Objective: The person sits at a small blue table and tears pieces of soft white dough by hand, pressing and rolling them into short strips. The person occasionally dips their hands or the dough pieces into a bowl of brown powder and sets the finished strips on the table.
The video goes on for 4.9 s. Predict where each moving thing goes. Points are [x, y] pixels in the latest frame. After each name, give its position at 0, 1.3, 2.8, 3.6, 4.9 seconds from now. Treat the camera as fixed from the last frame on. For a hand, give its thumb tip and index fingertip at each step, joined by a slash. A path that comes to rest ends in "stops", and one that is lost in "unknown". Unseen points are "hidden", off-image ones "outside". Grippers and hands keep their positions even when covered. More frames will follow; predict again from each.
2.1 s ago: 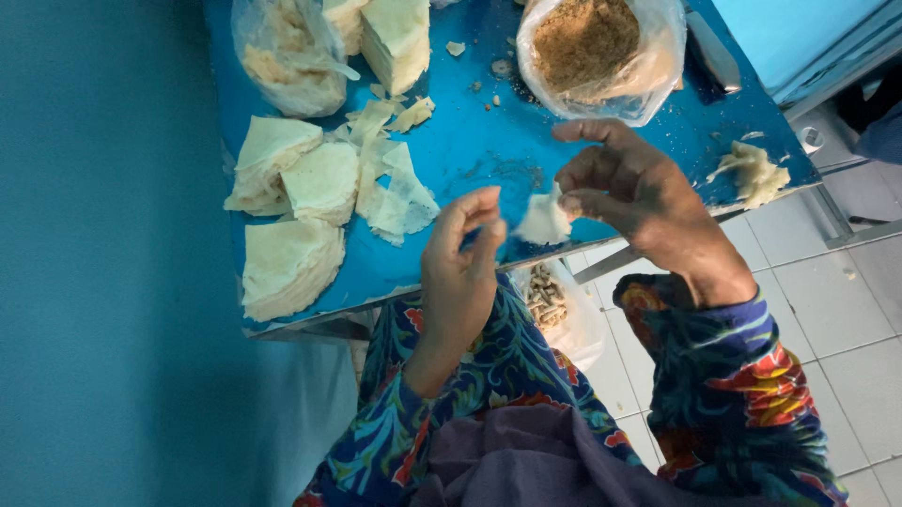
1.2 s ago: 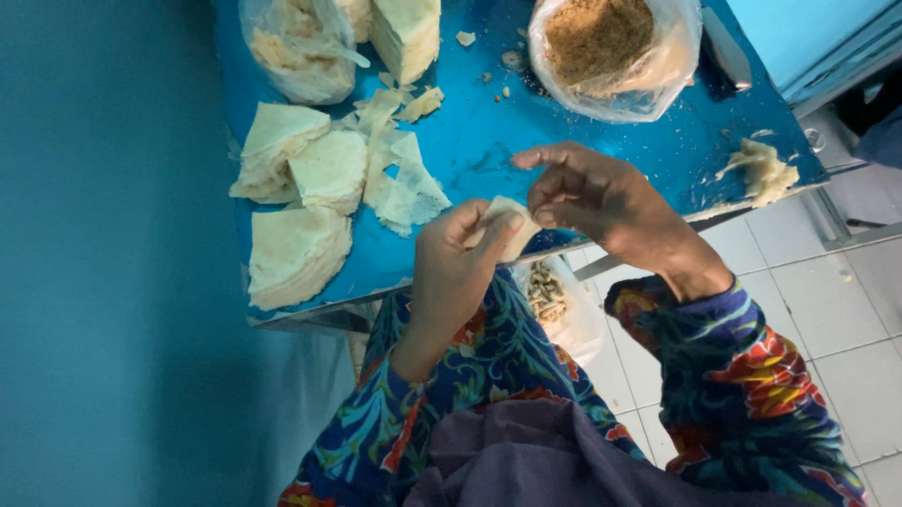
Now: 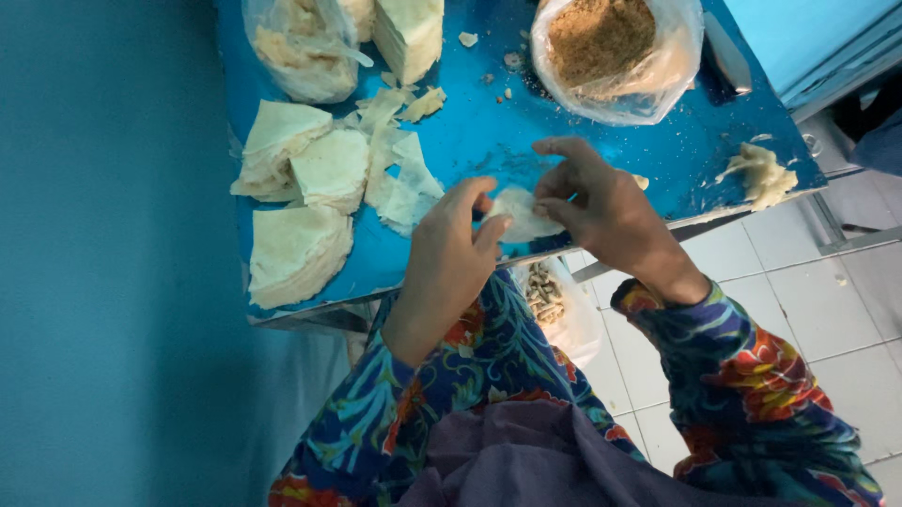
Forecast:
small torn dough scrap: hidden [473, 181] [498, 198] [549, 173] [537, 187]
left hand: [510, 217]/[494, 184] [466, 194]/[457, 166] [464, 188]/[469, 183] [384, 129]/[381, 131] [497, 190]/[491, 168]
right hand: [541, 208]/[541, 148] [479, 165]/[452, 130] [525, 192]/[510, 143] [556, 156]/[536, 114] [550, 161]/[551, 157]

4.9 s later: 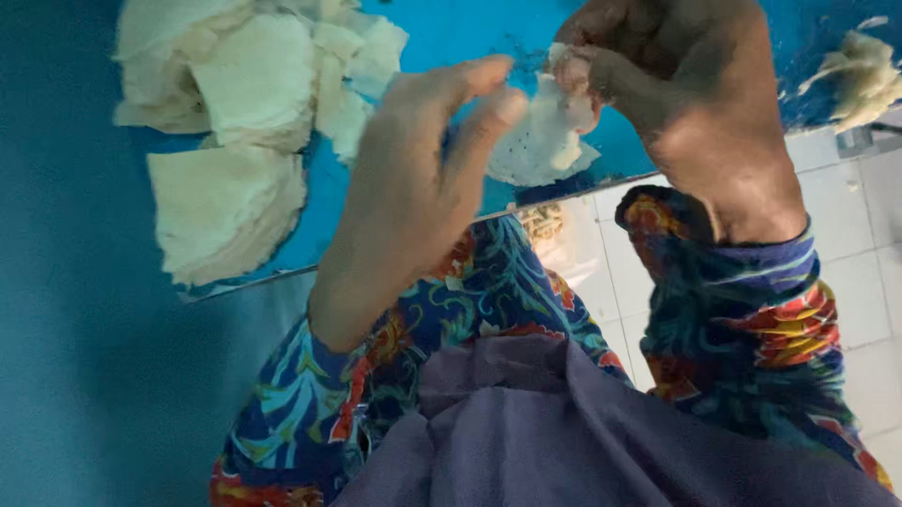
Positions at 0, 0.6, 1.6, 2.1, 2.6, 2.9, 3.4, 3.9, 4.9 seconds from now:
small torn dough scrap: [561, 106] [541, 133] [525, 166] [516, 162] [590, 132] [569, 125] [605, 99] [537, 160] [538, 171]
left hand: [505, 115]/[496, 77] [524, 142]/[506, 114] [481, 161]/[479, 140] [494, 163]/[488, 164] [492, 155]/[489, 145] [496, 157]/[489, 134] [495, 151]/[489, 129] [487, 159]/[484, 138] [498, 181]/[496, 161]
right hand: [584, 65]/[586, 59] [585, 118]/[622, 24] [540, 207]/[542, 158] [529, 158]/[529, 107] [630, 116]/[638, 56] [589, 116]/[603, 54] [641, 83]/[667, 35] [571, 159]/[559, 116] [581, 160]/[585, 104]

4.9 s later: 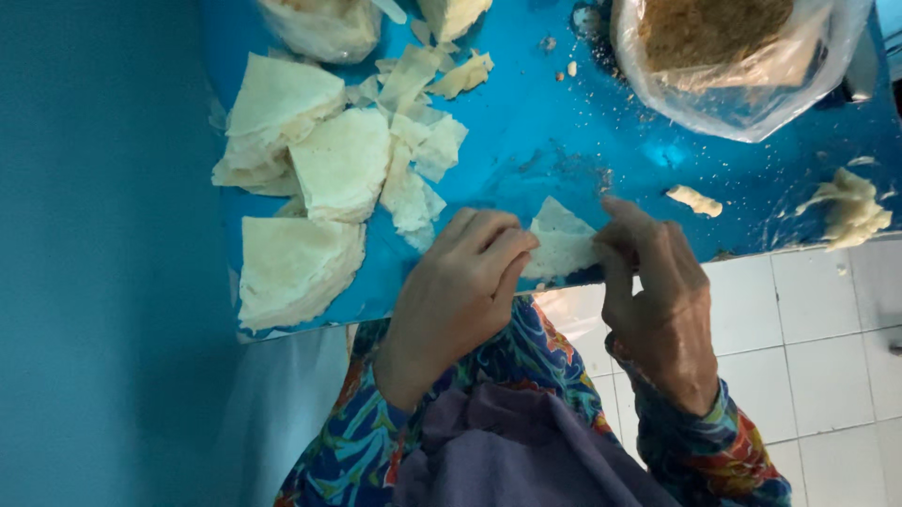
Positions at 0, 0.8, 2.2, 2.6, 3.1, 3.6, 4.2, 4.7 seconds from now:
left hand: [527, 258]/[528, 242] [525, 257]/[521, 249] [521, 266]/[520, 251] [509, 267]/[511, 254] [518, 265]/[519, 248] [535, 276]/[540, 254] stops
right hand: [602, 246]/[611, 203] [586, 250]/[591, 204] [843, 218]/[810, 190] [859, 273]/[829, 230] [837, 252]/[794, 237] [585, 258]/[541, 210] [604, 217]/[562, 177] [638, 230]/[584, 199]

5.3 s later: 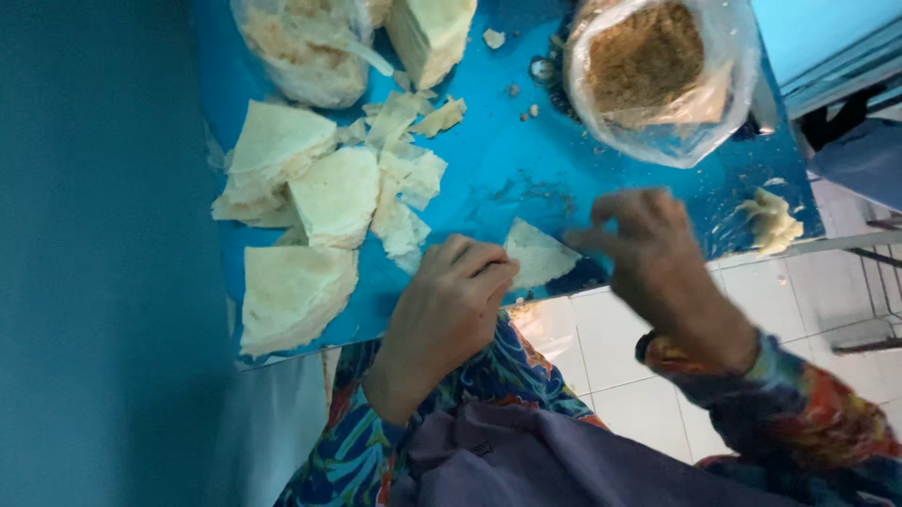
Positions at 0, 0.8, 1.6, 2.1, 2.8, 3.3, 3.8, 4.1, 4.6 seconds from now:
left hand: [508, 286]/[512, 271] [508, 280]/[510, 267] [504, 274]/[506, 249] [505, 272]/[490, 262] [509, 278]/[491, 277] [507, 272]/[498, 267] stops
right hand: [622, 249]/[568, 234] [620, 101]/[613, 70] [594, 85]/[601, 60] [632, 117]/[636, 116] [567, 271]/[545, 256] [550, 259]/[535, 247] [576, 246]/[567, 225] [580, 249]/[574, 235] [575, 251]/[567, 231]

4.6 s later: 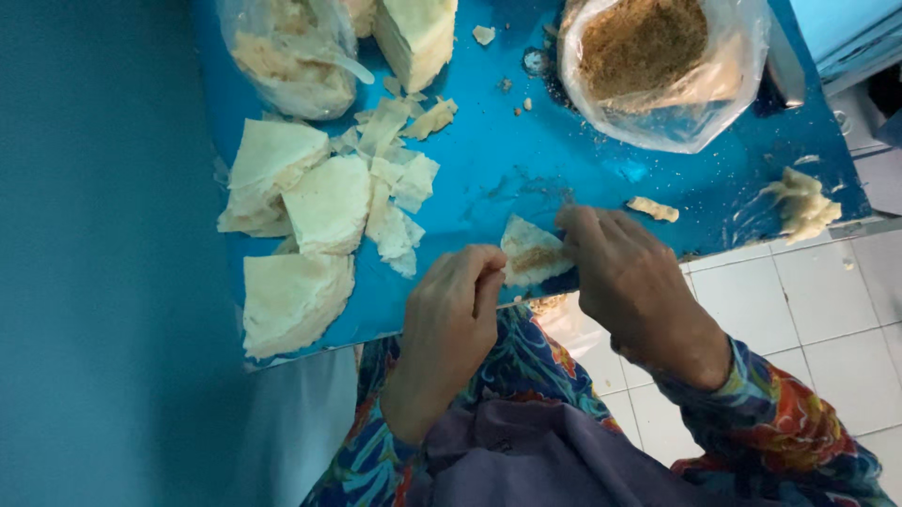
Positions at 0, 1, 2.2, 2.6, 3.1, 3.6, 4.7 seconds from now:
thin triangular dough wrapper: [534, 253] [525, 247] [520, 236] [516, 237] [519, 248] [519, 224] [640, 222]
left hand: [500, 271]/[497, 258] [515, 295]/[524, 270] [509, 261]/[512, 254] [514, 252]/[507, 244] [502, 281]/[501, 266] [510, 241]/[472, 179] [457, 233]/[475, 233]
right hand: [578, 246]/[568, 226] [550, 261]/[544, 231] [531, 248]/[525, 206] [540, 245]/[523, 203] [544, 267]/[531, 227] [590, 262]/[526, 188] [528, 247]/[537, 173]

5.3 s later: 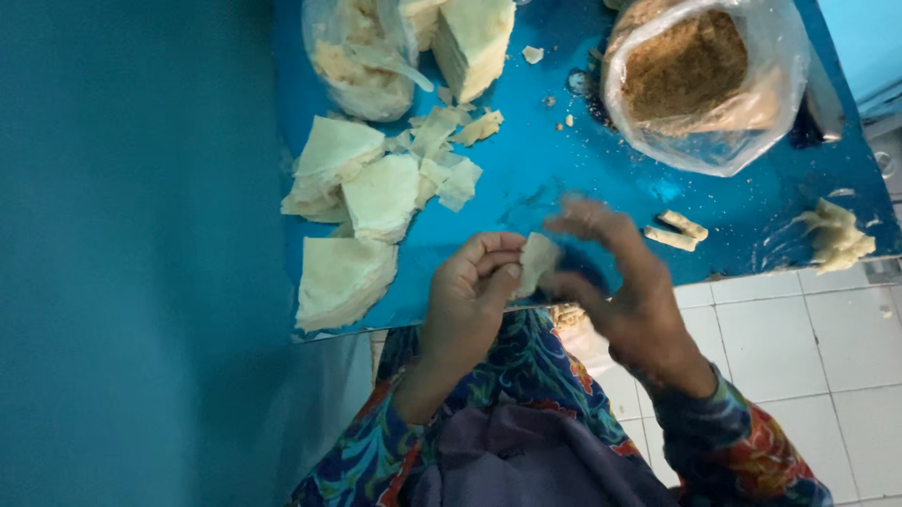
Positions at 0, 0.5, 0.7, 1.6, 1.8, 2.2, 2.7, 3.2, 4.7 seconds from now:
stack of triangular dough wrappers: [344, 277] [344, 277] [344, 277] [344, 277] [344, 277] [358, 278] [368, 287] [558, 189] [515, 257]
left hand: [516, 267]/[523, 240] [522, 269]/[517, 237] [532, 283]/[520, 242] [337, 240]/[322, 214] [349, 253]/[308, 230] [384, 285]/[341, 257] [398, 302]/[335, 253] [377, 257]/[407, 193] [476, 245]/[492, 212]
right hand: [555, 287]/[571, 209] [551, 279]/[551, 221] [562, 261]/[564, 203] [412, 244]/[349, 154] [412, 235]/[361, 148] [413, 230]/[373, 153] [407, 308]/[374, 227] [565, 211]/[591, 127] [548, 252]/[570, 170]

